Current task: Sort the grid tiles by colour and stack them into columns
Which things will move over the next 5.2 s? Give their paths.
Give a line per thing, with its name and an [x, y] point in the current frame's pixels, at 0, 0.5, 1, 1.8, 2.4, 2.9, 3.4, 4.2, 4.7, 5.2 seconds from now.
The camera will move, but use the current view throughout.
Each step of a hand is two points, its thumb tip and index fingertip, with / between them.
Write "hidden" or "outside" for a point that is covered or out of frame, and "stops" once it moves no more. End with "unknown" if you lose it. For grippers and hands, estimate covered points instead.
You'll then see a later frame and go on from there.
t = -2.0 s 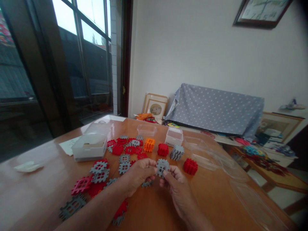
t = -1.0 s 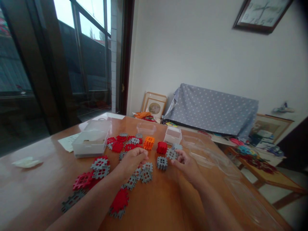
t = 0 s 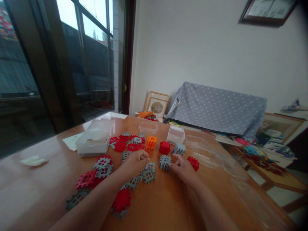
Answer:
grey grid tile: [148, 175] [151, 174] [151, 174] [154, 159] [161, 160] [160, 159] [161, 162] [166, 158] stops
left hand: [150, 160]/[149, 161] [151, 186]/[153, 167] [150, 186]/[153, 168] [151, 153]/[158, 158] [157, 160]/[157, 160] [157, 162]/[155, 163] [157, 164]/[155, 164] [149, 152]/[148, 155] [149, 158]/[148, 157] [149, 173]/[154, 164]
right hand: [170, 164]/[172, 156] [168, 165]/[172, 156] [167, 166]/[169, 157] [159, 171]/[161, 156] [166, 163]/[162, 160] [163, 166]/[168, 154] [164, 172]/[166, 156] [170, 163]/[170, 154] [172, 162]/[173, 154] [166, 168]/[163, 168]

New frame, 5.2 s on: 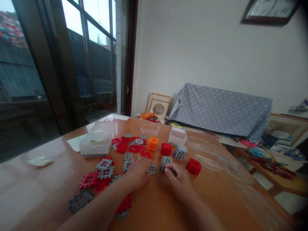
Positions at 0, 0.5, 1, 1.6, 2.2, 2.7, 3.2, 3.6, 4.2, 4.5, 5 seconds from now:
grey grid tile: [152, 169] [155, 170] [158, 167] [160, 161] [161, 166] [171, 157] [167, 160] stops
left hand: [150, 174]/[155, 165] [152, 170]/[157, 159] [156, 158]/[155, 156] [156, 161]/[155, 161] [157, 165]/[157, 164] [151, 154]/[151, 157] [149, 154]/[150, 156] [145, 150]/[145, 151] [133, 150]/[132, 149] [132, 159]/[131, 155] [141, 168]/[138, 164]
right hand: [167, 169]/[164, 170] [163, 173]/[160, 169] [167, 167]/[165, 171] [165, 167]/[164, 168] [163, 175]/[164, 159] [174, 162]/[175, 154] [170, 164]/[171, 156] [172, 163]/[174, 156] [174, 162]/[176, 156] [170, 167]/[169, 160] [165, 171]/[162, 165]

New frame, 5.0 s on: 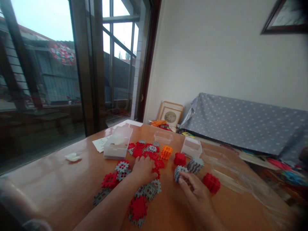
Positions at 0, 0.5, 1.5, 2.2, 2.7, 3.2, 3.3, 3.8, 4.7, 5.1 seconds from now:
red grid tile: [156, 173] [159, 171] [171, 175] [174, 175] [178, 178] [198, 170] [212, 169] [215, 177] stops
left hand: [156, 174]/[154, 170] [156, 168]/[156, 167] [168, 172]/[170, 170] [172, 173]/[173, 170] [177, 175]/[178, 174] [175, 169]/[176, 166] [174, 167]/[174, 165] [171, 165]/[171, 167] [149, 152]/[150, 152] [155, 169]/[159, 166]
right hand: [182, 181]/[179, 175] [175, 185]/[171, 182] [178, 181]/[174, 185] [181, 176]/[178, 178] [179, 188]/[180, 172] [200, 179]/[201, 169] [212, 175]/[214, 169] [217, 180]/[218, 175] [196, 176]/[192, 175] [185, 180]/[181, 181]

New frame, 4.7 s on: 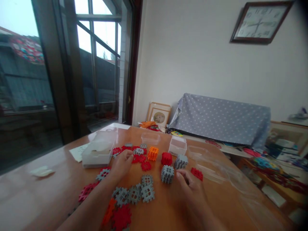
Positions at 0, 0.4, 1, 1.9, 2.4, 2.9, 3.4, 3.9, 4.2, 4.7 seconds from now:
red grid tile: [146, 166] [146, 167] [144, 162] [164, 178] [163, 176] [172, 195] [172, 212] [170, 213] [170, 215] [170, 187]
left hand: [134, 156]/[136, 156] [141, 173]/[146, 169] [141, 159]/[141, 166] [163, 180]/[163, 179] [162, 176]/[159, 178] [160, 173]/[158, 174] [169, 216]/[172, 205] outside/[171, 213] outside/[171, 213] [163, 193]/[166, 195]
right hand: [179, 175]/[176, 175] [169, 181]/[166, 182] [168, 182]/[165, 183] [171, 176]/[171, 181] [165, 187]/[168, 169] [188, 171]/[185, 174] [176, 219]/[176, 206] [173, 216]/[173, 206] [172, 217]/[172, 208] [177, 179]/[177, 182]

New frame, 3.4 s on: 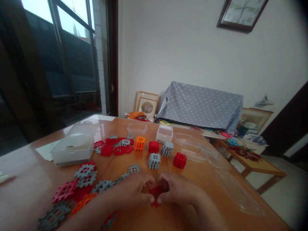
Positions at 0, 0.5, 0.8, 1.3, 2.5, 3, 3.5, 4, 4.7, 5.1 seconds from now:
red grid tile: [155, 196] [153, 197] [154, 198] [153, 174] [167, 157] [182, 156] [181, 156] [178, 157] stops
left hand: [152, 201]/[156, 190] [149, 215]/[155, 197] [150, 213]/[155, 196] [147, 181]/[150, 182] [149, 168]/[150, 165] [141, 158]/[142, 161] [141, 158]/[141, 161] [129, 149]/[129, 151] [119, 153]/[119, 153] [130, 172]/[135, 171]
right hand: [160, 201]/[161, 189] [158, 199]/[158, 190] [157, 199]/[157, 191] [161, 165]/[161, 168] [169, 164]/[170, 154] [185, 159]/[184, 152] [184, 159]/[184, 152] [176, 156]/[174, 156] [131, 197]/[130, 177] [138, 191]/[132, 189]

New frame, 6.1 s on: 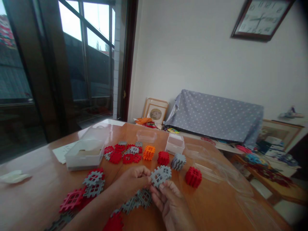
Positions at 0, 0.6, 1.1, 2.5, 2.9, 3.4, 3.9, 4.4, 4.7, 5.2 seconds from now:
grey grid tile: [158, 178] [153, 178] [167, 168] [166, 170] stops
grey grid tile: [146, 198] [146, 198] [146, 198] [146, 198] [146, 198] [146, 198] [146, 198] [149, 200] [150, 178] [150, 177]
left hand: [153, 180]/[152, 181] [149, 173]/[149, 175] [148, 171]/[148, 173] [147, 171]/[148, 174] [148, 172]/[147, 175] [148, 178]/[148, 181] [147, 183]/[148, 183] [149, 211]/[152, 198] [151, 172]/[149, 183] [148, 166]/[153, 176]
right hand: [160, 185]/[164, 188] [163, 181]/[161, 191] [174, 174]/[173, 181] [174, 173]/[175, 182] [174, 172]/[175, 180] [172, 172]/[171, 170] [175, 172]/[175, 171] [165, 181]/[163, 184] [165, 182]/[162, 183] [159, 187]/[155, 185]

